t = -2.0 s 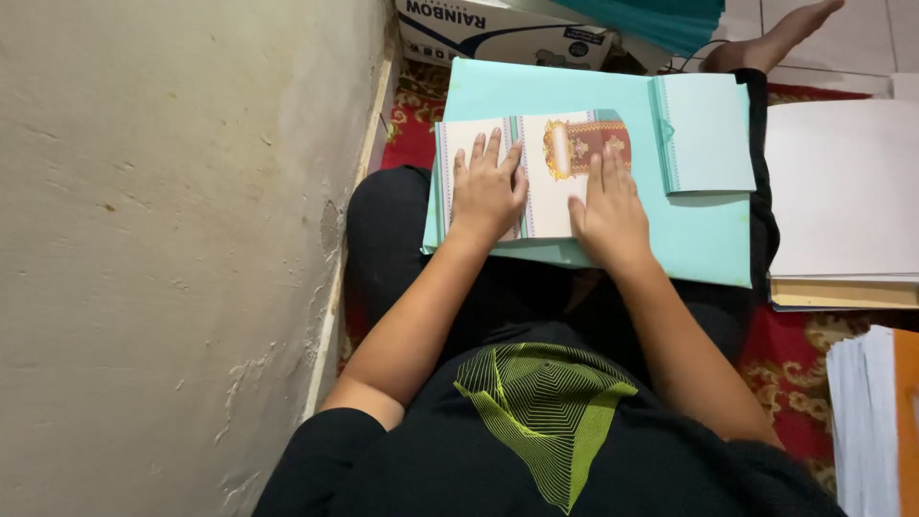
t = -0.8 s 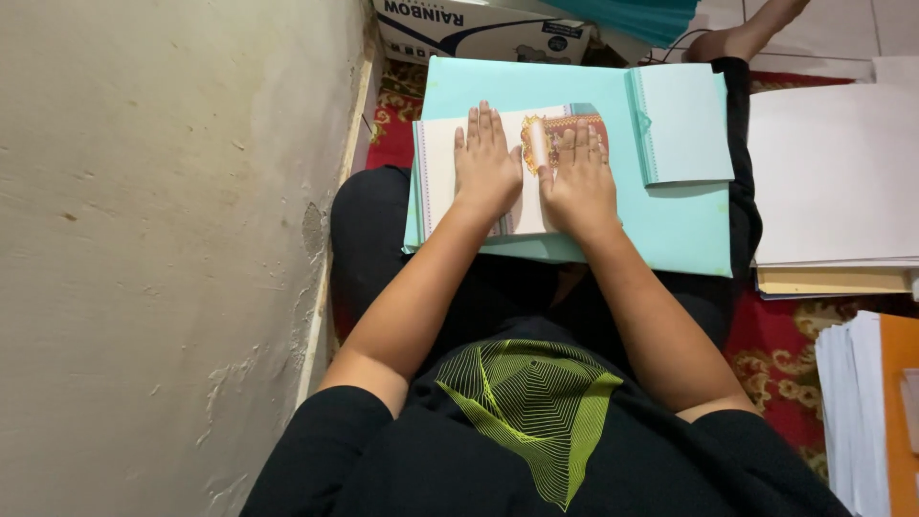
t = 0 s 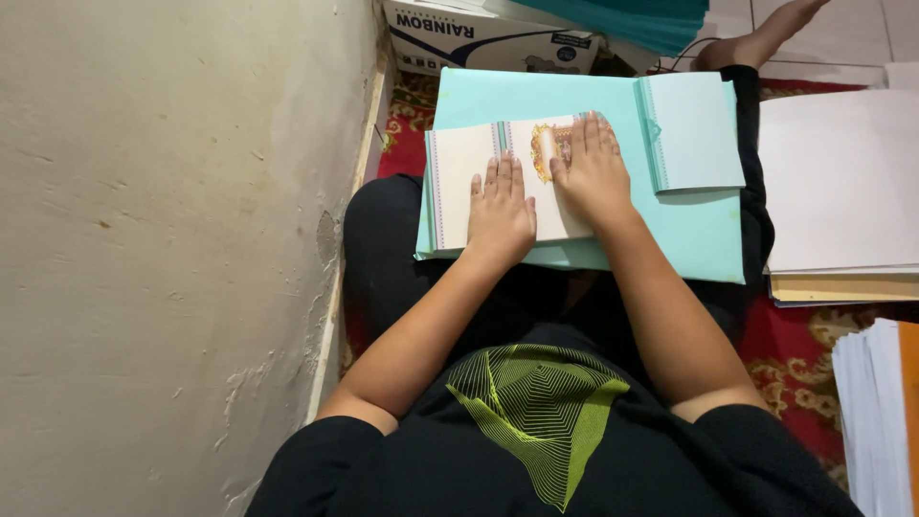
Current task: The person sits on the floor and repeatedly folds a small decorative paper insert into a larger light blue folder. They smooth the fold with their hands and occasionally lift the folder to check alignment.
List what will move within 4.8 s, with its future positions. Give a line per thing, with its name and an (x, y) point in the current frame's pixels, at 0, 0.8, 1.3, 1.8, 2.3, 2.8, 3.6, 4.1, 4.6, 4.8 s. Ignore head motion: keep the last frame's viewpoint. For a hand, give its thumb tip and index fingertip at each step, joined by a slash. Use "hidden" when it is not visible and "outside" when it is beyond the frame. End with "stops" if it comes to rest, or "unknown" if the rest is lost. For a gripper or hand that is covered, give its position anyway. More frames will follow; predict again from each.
cream and turquoise folding invitation card: (691, 132) (691, 132) (691, 132) (691, 132) (691, 132) (687, 131) (587, 95) (521, 176) stops
left hand: (532, 198)/(516, 162) (533, 183)/(519, 149) (529, 186)/(519, 150) (527, 186)/(520, 151) (527, 167)/(516, 132) (522, 166)/(514, 133) (421, 125)/(406, 85) (514, 180)/(507, 151) stops
right hand: (553, 158)/(578, 123) (559, 192)/(586, 151) (550, 150)/(577, 118) (549, 157)/(578, 122) (561, 203)/(586, 160) (649, 168)/(681, 153) (693, 148)/(713, 114) (602, 203)/(604, 158) (597, 207)/(598, 166) (597, 207)/(597, 167)

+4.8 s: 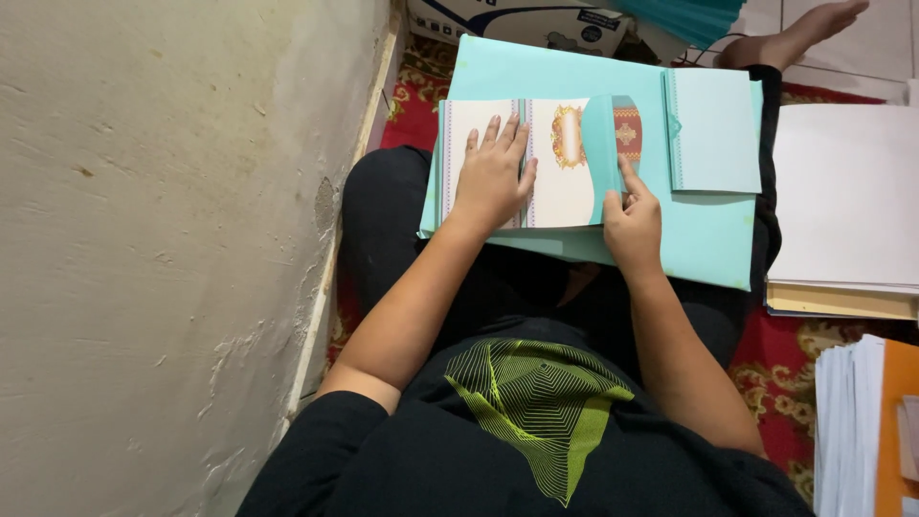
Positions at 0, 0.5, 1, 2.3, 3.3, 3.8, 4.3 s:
left hand: (535, 160)/(527, 127) (533, 161)/(525, 126) (535, 163)/(527, 127) (533, 158)/(538, 130) (529, 157)/(538, 127) (529, 159)/(539, 130) (552, 146)/(543, 114)
right hand: (616, 201)/(620, 159) (613, 200)/(618, 158) (590, 215)/(633, 151) (572, 163)/(602, 123) (576, 181)/(604, 138) stops

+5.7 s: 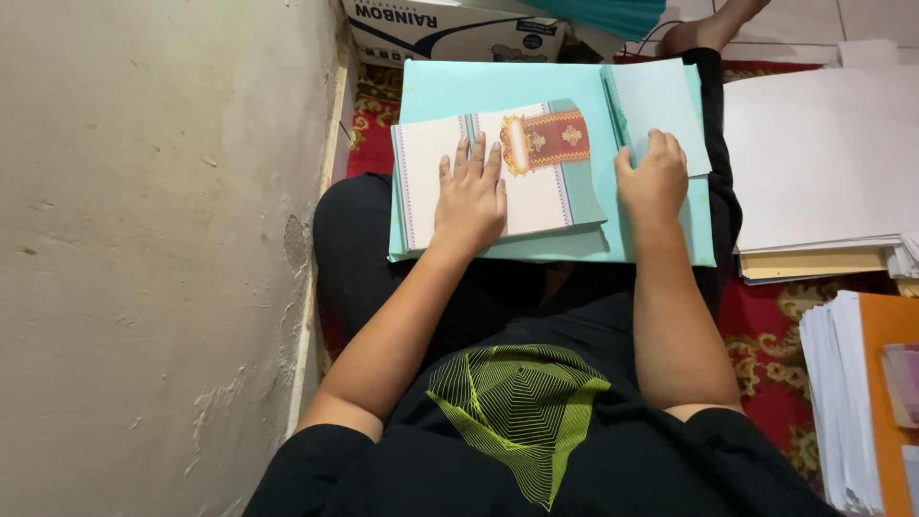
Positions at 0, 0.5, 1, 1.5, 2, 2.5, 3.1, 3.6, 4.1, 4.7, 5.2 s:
cream and turquoise folding invitation card: (656, 118) (671, 59) (491, 163) (490, 173) stops
left hand: (499, 181)/(499, 148) (489, 172)/(490, 144) (513, 177)/(515, 146) (488, 179)/(484, 150) (483, 178)/(476, 148) (483, 177)/(477, 146) (483, 178)/(476, 147) (484, 177)/(475, 147) (487, 176)/(477, 145) (486, 175)/(489, 147) (485, 175)/(488, 146)
right hand: (625, 150)/(651, 135) (777, 113)/(758, 103) (571, 190)/(584, 144) (561, 199)/(573, 159) (552, 203)/(567, 164) (550, 203)/(566, 165) (539, 210)/(566, 153) (592, 202)/(609, 156) (538, 188)/(553, 147) (534, 187)/(558, 143) (531, 194)/(558, 153)

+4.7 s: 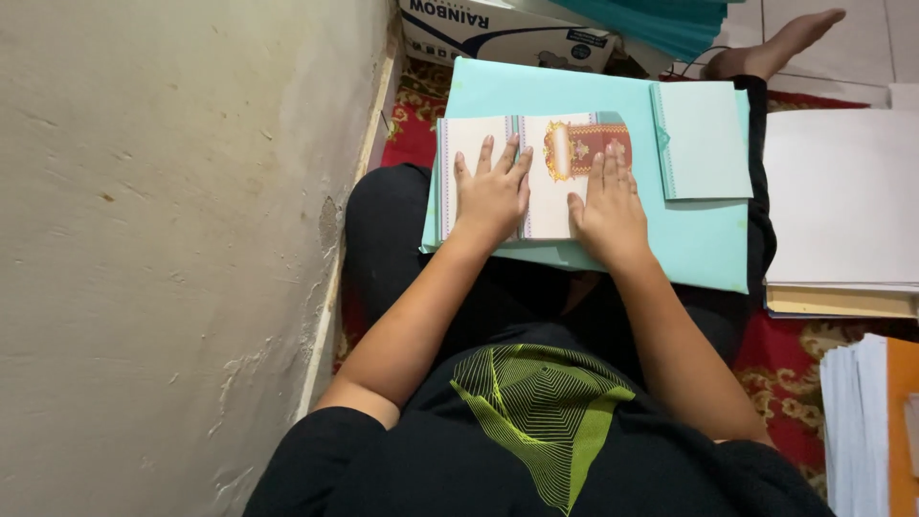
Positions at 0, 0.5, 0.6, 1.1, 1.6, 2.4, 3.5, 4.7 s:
cream and turquoise folding invitation card: (702, 139) (702, 139) (702, 139) (702, 139) (702, 139) (702, 139) (701, 141) (536, 175)
left hand: (526, 179)/(532, 152) (525, 179)/(530, 151) (525, 179)/(531, 152) (523, 179)/(530, 152) (548, 165)/(533, 133) (556, 208)/(548, 168) (561, 184)/(559, 150) (528, 183)/(531, 145)
right hand: (571, 196)/(599, 156) (567, 203)/(598, 166) (565, 202)/(598, 164) (567, 185)/(595, 148) (568, 189)/(596, 152) (568, 192)/(596, 153) (647, 181)/(683, 172) (622, 197)/(624, 167)

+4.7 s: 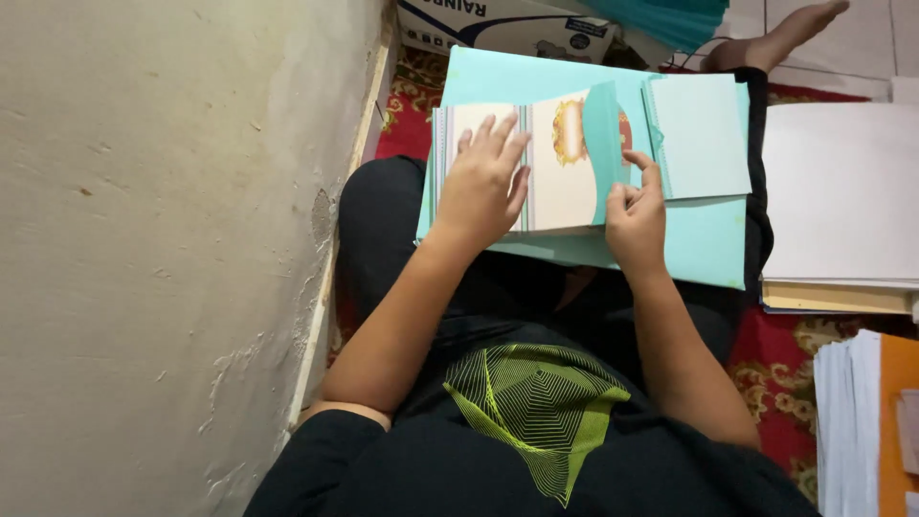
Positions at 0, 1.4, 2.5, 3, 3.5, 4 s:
left hand: (526, 173)/(530, 134) (526, 176)/(522, 142) (545, 180)/(527, 145) (543, 176)/(537, 139) stops
right hand: (623, 188)/(625, 157) (573, 202)/(610, 153) (573, 194)/(587, 152) (564, 179)/(585, 137) (565, 144)/(592, 108) (567, 155)/(592, 118)

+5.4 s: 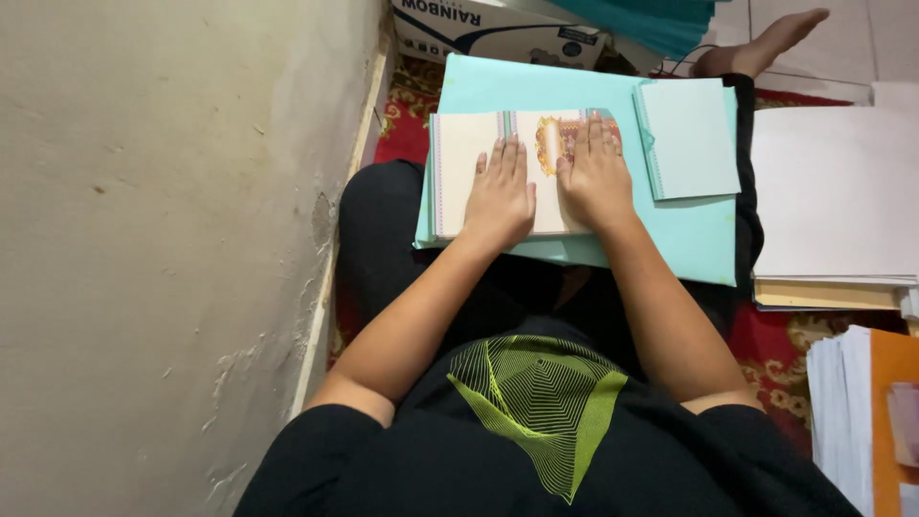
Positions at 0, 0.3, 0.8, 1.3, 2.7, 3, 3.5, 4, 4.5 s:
cream and turquoise folding invitation card: (686, 139) (686, 139) (686, 139) (685, 136) (536, 155) (525, 171) stops
left hand: (533, 185)/(521, 147) (534, 184)/(523, 146) (536, 183)/(523, 145) (540, 187)/(527, 151) (508, 145)/(508, 112) (525, 177)/(522, 142) (531, 170)/(528, 141) (532, 168)/(521, 139) (530, 165)/(520, 137)
right hand: (561, 161)/(585, 124) (556, 204)/(587, 167) (560, 173)/(590, 137) (653, 172)/(683, 147) (604, 186)/(613, 146) (590, 209)/(594, 164) (595, 207)/(607, 160) (599, 202)/(605, 163) (583, 201)/(602, 156)

